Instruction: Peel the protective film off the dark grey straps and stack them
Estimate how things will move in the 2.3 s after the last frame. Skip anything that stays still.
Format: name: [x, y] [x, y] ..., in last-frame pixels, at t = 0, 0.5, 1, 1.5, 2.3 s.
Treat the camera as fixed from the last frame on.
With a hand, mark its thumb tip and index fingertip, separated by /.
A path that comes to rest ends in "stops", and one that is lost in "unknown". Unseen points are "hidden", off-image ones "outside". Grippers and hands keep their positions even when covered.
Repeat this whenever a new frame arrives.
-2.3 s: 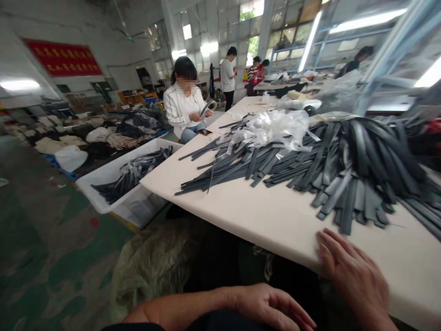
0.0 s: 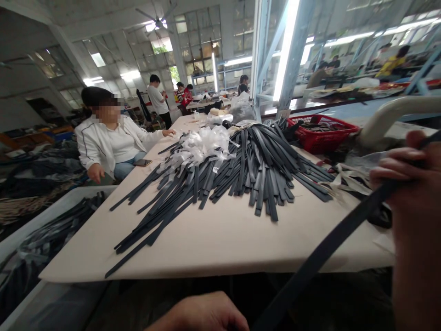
dark grey strap: [331, 244] [291, 218] [287, 218] [238, 240] [237, 254]
clear plastic film sleeve: hidden [210, 161] [203, 173] [217, 231] [194, 209]
right hand: [415, 136]/[365, 136] [288, 225]/[283, 227] [284, 223]/[278, 226] [213, 220]/[209, 226] [236, 258]/[241, 276]

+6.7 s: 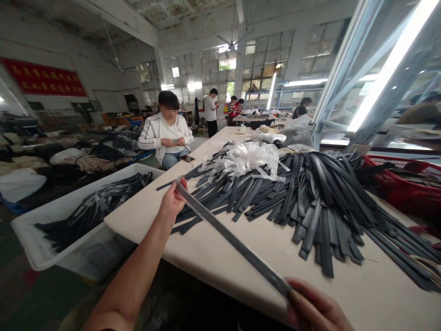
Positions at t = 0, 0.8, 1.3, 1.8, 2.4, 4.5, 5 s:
dark grey strap: [231, 239] [224, 249] outside outside outside hidden hidden
clear plastic film sleeve: [231, 239] [233, 257] outside outside outside hidden hidden
right hand: [292, 278]/[279, 274] outside/[346, 305] outside outside/[349, 317] outside/[342, 309] unknown

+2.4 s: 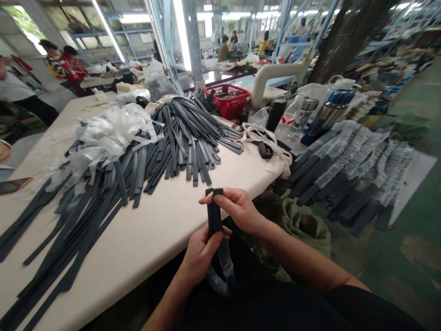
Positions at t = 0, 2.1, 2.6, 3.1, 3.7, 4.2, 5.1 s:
dark grey strap: [225, 265] [323, 161] [317, 170] hidden hidden hidden hidden
clear plastic film sleeve: [226, 273] [331, 153] [323, 156] hidden hidden hidden hidden
clear plastic film sleeve: hidden hidden hidden hidden [81, 178] [79, 175] [124, 226]
right hand: [219, 200]/[207, 206] [331, 146]/[331, 141] [336, 162]/[325, 163] [234, 188]/[226, 183] [213, 198]/[209, 195] [212, 197]/[208, 195] [135, 232]/[139, 236]

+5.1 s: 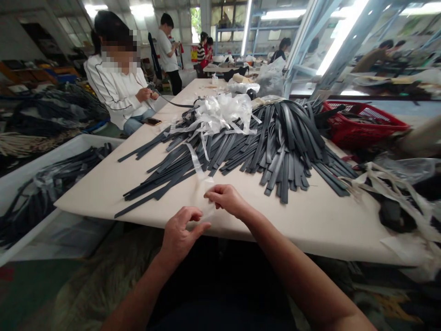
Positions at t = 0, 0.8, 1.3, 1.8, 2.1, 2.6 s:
clear plastic film sleeve: [203, 186] [200, 184] [98, 154] [144, 179] [157, 188] [157, 194]
dark grey strap: hidden hidden [287, 178] [283, 179] [262, 215] [252, 209]
left hand: [206, 220]/[201, 216] [201, 202]/[199, 210] [36, 83]/[47, 83] [174, 183]/[173, 185] [184, 193]/[186, 195] [192, 202]/[196, 205]
right hand: [205, 195]/[206, 200] [247, 185]/[240, 185] [293, 193]/[276, 186] [274, 189]/[270, 190] [219, 224]/[226, 238] [207, 216]/[212, 226]

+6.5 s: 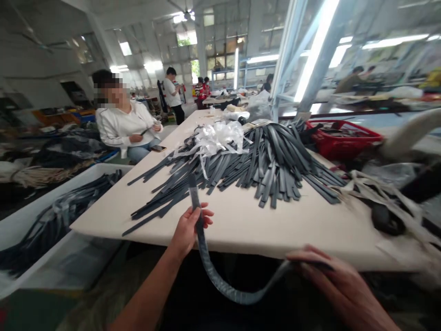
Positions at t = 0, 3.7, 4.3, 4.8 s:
left hand: [201, 208]/[206, 206] [230, 226]/[233, 225] [208, 174]/[200, 178] [207, 175]/[203, 181]
right hand: [302, 264]/[287, 260] [282, 227]/[276, 220] [254, 227]/[249, 224] [253, 228]/[248, 226]

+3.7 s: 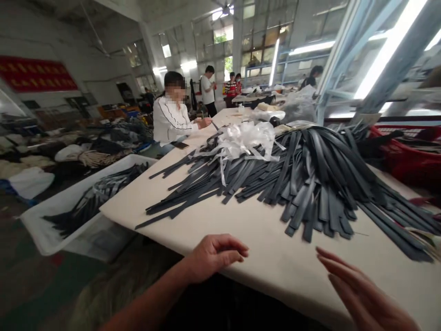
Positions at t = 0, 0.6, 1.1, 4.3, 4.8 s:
clear plastic film sleeve: [223, 169] [222, 164] [219, 163] [236, 235] [191, 196]
dark grey strap: hidden hidden hidden [291, 261] [248, 273]
left hand: [243, 258]/[247, 255] [226, 180]/[217, 182] [224, 182]/[220, 189] [256, 261]/[255, 263] [217, 200]/[218, 200]
right hand: [320, 279]/[310, 263] [275, 260]/[269, 254] [275, 261]/[268, 256] [295, 277]/[296, 274] unknown

